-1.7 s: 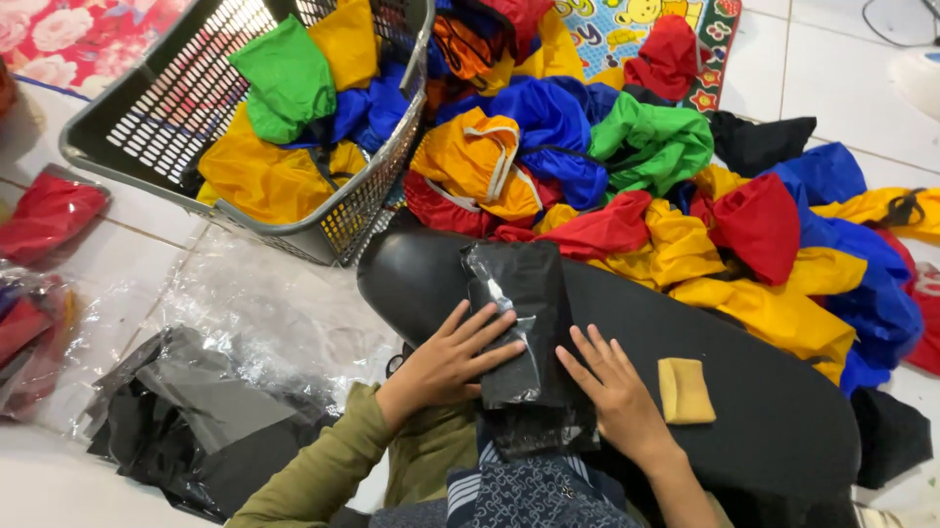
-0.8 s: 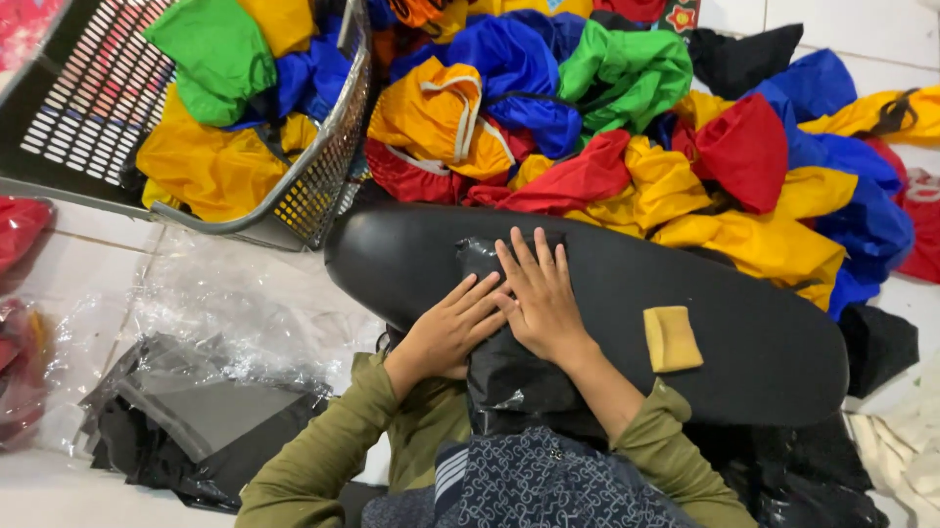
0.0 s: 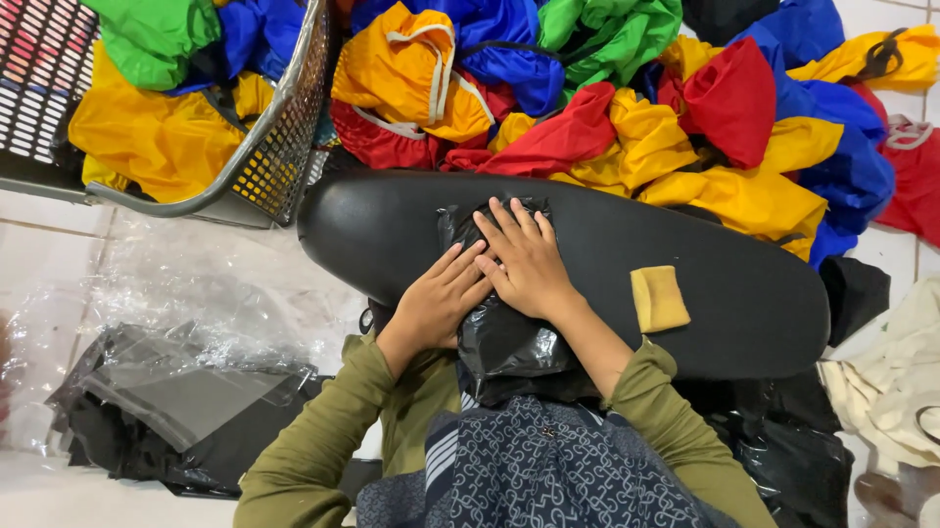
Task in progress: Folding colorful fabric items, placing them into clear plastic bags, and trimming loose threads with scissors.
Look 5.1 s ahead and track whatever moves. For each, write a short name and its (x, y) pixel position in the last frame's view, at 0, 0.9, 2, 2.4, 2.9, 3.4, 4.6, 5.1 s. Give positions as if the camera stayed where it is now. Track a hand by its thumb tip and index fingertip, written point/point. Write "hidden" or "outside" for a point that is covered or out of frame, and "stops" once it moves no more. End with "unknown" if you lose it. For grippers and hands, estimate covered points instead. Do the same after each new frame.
black fabric item in clear plastic bag: (502, 290) (506, 289) (517, 277) (517, 279) (521, 274) (518, 268) (675, 411) (855, 385)
left hand: (489, 327)/(503, 271) (469, 332)/(483, 317) (535, 316)/(534, 306) (524, 312)/(503, 247) (524, 318)/(517, 253) (523, 311)/(512, 247) (505, 306)/(504, 273) (497, 303)/(499, 278)
right hand: (479, 261)/(476, 216) (573, 359)/(535, 324) (565, 281)/(573, 318) (539, 297)/(544, 260) (501, 303)/(528, 244) (499, 294)/(524, 237) (688, 430)/(712, 413) (824, 420)/(832, 411)

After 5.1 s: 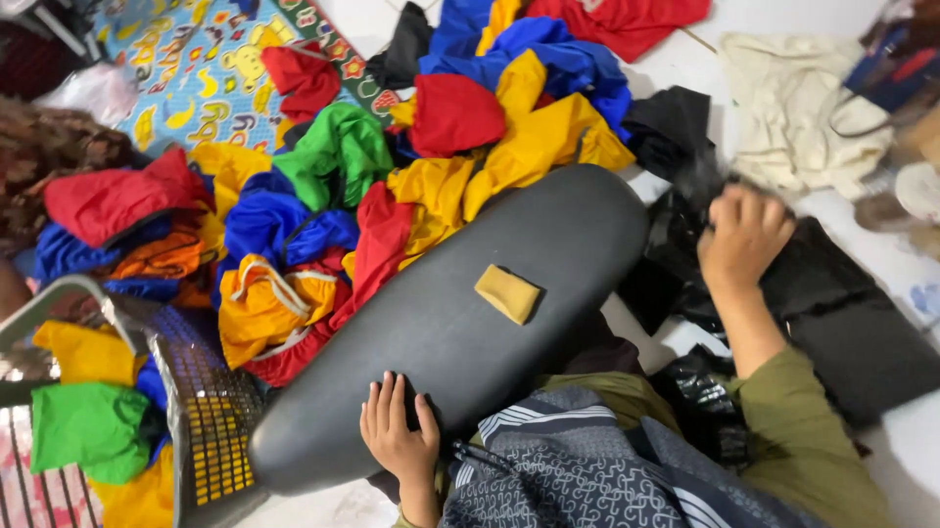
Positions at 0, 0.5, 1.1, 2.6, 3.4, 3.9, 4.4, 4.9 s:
green fabric cover with black elastic trim: (335, 154) (335, 154) (335, 154) (408, 316) (378, 392) (454, 348) (464, 336) (470, 328)
small yellow sponge-like pad: (507, 293) (507, 293) (522, 306) (545, 267) (603, 243) stops
left hand: (416, 396)/(400, 378) (397, 371)/(389, 363) (364, 200)/(339, 184) (302, 359)/(302, 343) (182, 492)/(182, 497) (337, 390)/(344, 364) (391, 351)/(375, 349) (388, 352)/(377, 338)
right hand: (725, 229)/(713, 221) (581, 220)/(571, 213) (430, 284)/(439, 285) (454, 240)/(447, 228) (546, 287)/(530, 276) (542, 223)/(553, 198) (602, 178)/(592, 175) (647, 384)/(649, 383)

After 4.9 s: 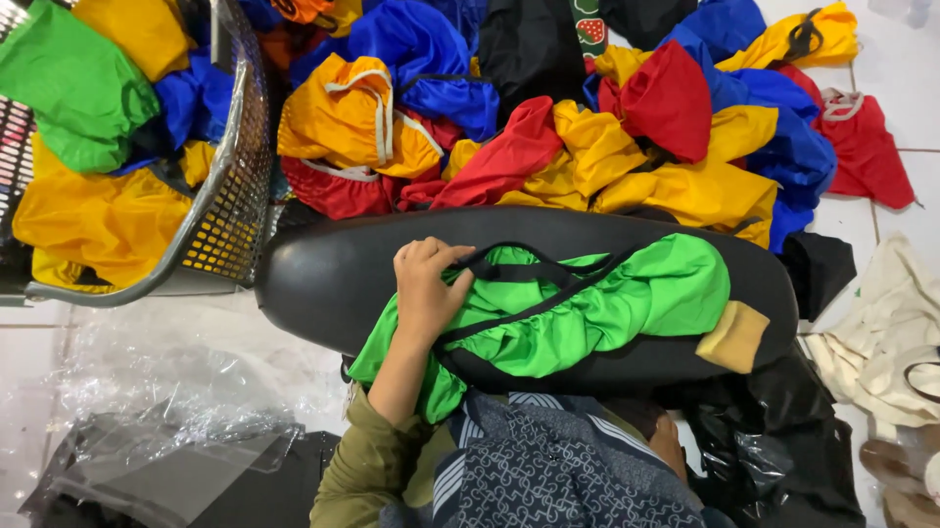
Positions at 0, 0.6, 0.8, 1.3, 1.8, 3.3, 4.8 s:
green fabric cover with black elastic trim: (558, 312) (548, 314) (542, 310) (547, 315) (547, 315) (547, 315) (531, 351)
black-handled scissors: hidden hidden hidden hidden hidden (635, 326) (612, 330)
left hand: (465, 272)/(470, 254) (466, 275)/(473, 258) (464, 272)/(470, 255) (305, 376)/(282, 356) (349, 380)/(341, 368) (514, 285)/(475, 220) (532, 332)/(527, 324)
right hand: (628, 455)/(631, 456) (555, 390)/(560, 387) (583, 393)/(588, 390) (730, 410)/(736, 406) (859, 419)/(896, 432) (638, 359)/(599, 315) (586, 334)/(604, 298)

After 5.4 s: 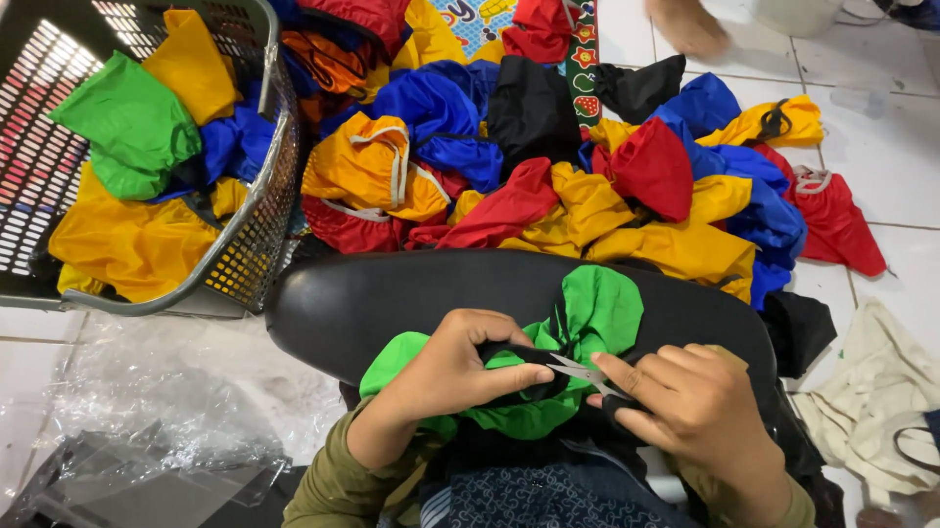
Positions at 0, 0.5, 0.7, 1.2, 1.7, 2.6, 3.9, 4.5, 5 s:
green fabric cover with black elastic trim: (536, 367) (532, 367) (535, 370) (540, 364) (539, 366) (530, 367) (543, 373) (540, 387) (522, 385)
black-handled scissors: (596, 380) (594, 387) (593, 388) (595, 393) (598, 393) (607, 377) (761, 341) (627, 373) (847, 384)
left hand: (551, 373)/(538, 371) (555, 384)/(549, 374) (558, 387)/(556, 375) (563, 392)/(557, 381) (566, 395)/(558, 385) (515, 356)/(529, 337) (447, 327)/(405, 271) (449, 354)/(483, 312) (352, 331)/(356, 308)
right hand: (610, 387)/(598, 358) (611, 395)/(596, 369) (612, 395)/(593, 370) (615, 402)/(599, 370) (617, 390)/(604, 369) (559, 362)/(578, 338) (715, 363)/(722, 329) (599, 346)/(612, 338) (762, 392)/(788, 362)

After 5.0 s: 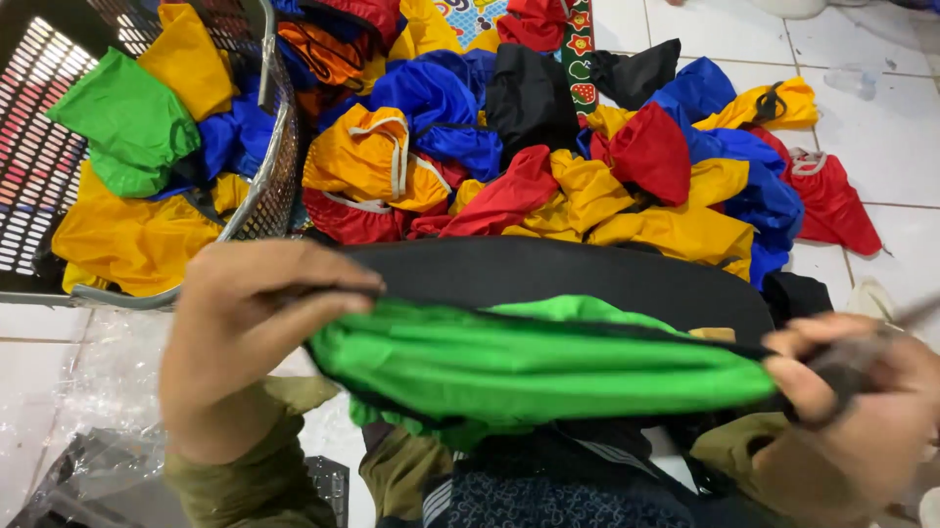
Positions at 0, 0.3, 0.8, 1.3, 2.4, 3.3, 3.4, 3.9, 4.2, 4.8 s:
green fabric cover with black elastic trim: (536, 367) (527, 334) (554, 349) (589, 343) (549, 367) (556, 363) stops
black-handled scissors: (859, 359) (739, 301) (720, 348) (865, 327) (637, 359) (647, 370) (643, 378) (632, 377) stops
left hand: (370, 314)/(373, 292) (453, 263)/(454, 261) (488, 312)/(519, 292) (463, 281)/(475, 274) (564, 374)/(609, 285) (546, 336)/(557, 339) (548, 335)/(556, 341) (559, 345)/(566, 350) (561, 347)/(569, 355) (567, 350)/(571, 360)
right hand: (774, 369)/(800, 339) (722, 314)/(733, 274) (662, 354)/(684, 322) (821, 325)/(835, 307) (590, 365)/(610, 320) (623, 394)/(639, 346) (621, 397)/(642, 357) (630, 392)/(642, 358) (642, 388)/(641, 356) (642, 387)/(641, 359)

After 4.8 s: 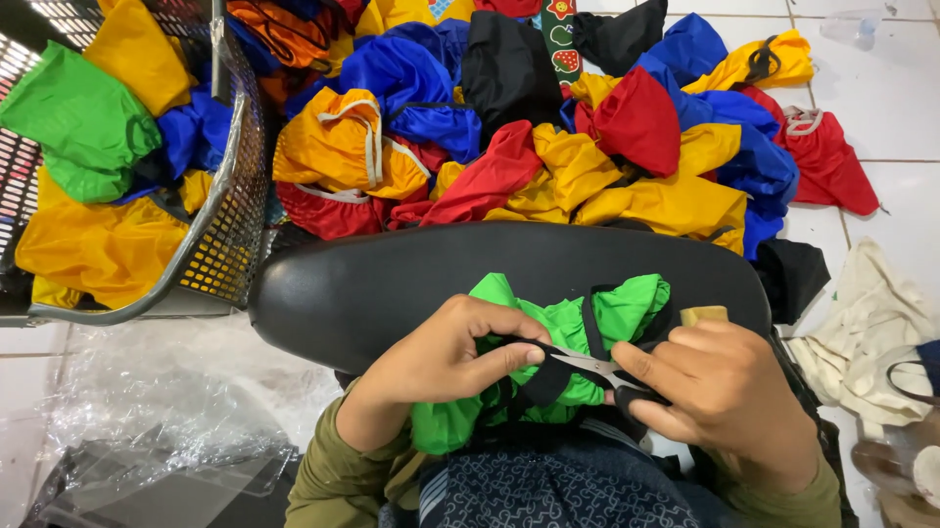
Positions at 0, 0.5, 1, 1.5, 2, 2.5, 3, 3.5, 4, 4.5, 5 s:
black-handled scissors: (608, 373) (625, 369) (624, 354) (691, 334) (642, 379) (616, 376) (618, 381) (614, 371) (647, 390) (637, 342) (642, 369)
left hand: (543, 353)/(549, 361) (543, 352)/(551, 359) (554, 353)/(570, 348) (549, 350)/(561, 348) (547, 348)/(556, 348) (549, 357)/(560, 360) (550, 354)/(561, 352) (552, 346)/(557, 355) (550, 327)/(539, 337) (548, 340)/(570, 303) (548, 365)/(546, 354)
right hand: (626, 381)/(624, 352) (626, 371)/(631, 349) (599, 322)/(611, 296) (609, 340)/(638, 293) (592, 379)/(616, 321) (607, 391)/(613, 358) (642, 384)/(622, 362) (643, 367)/(623, 350) (598, 415)/(616, 362) (592, 365)/(592, 342) (607, 403)/(583, 342)

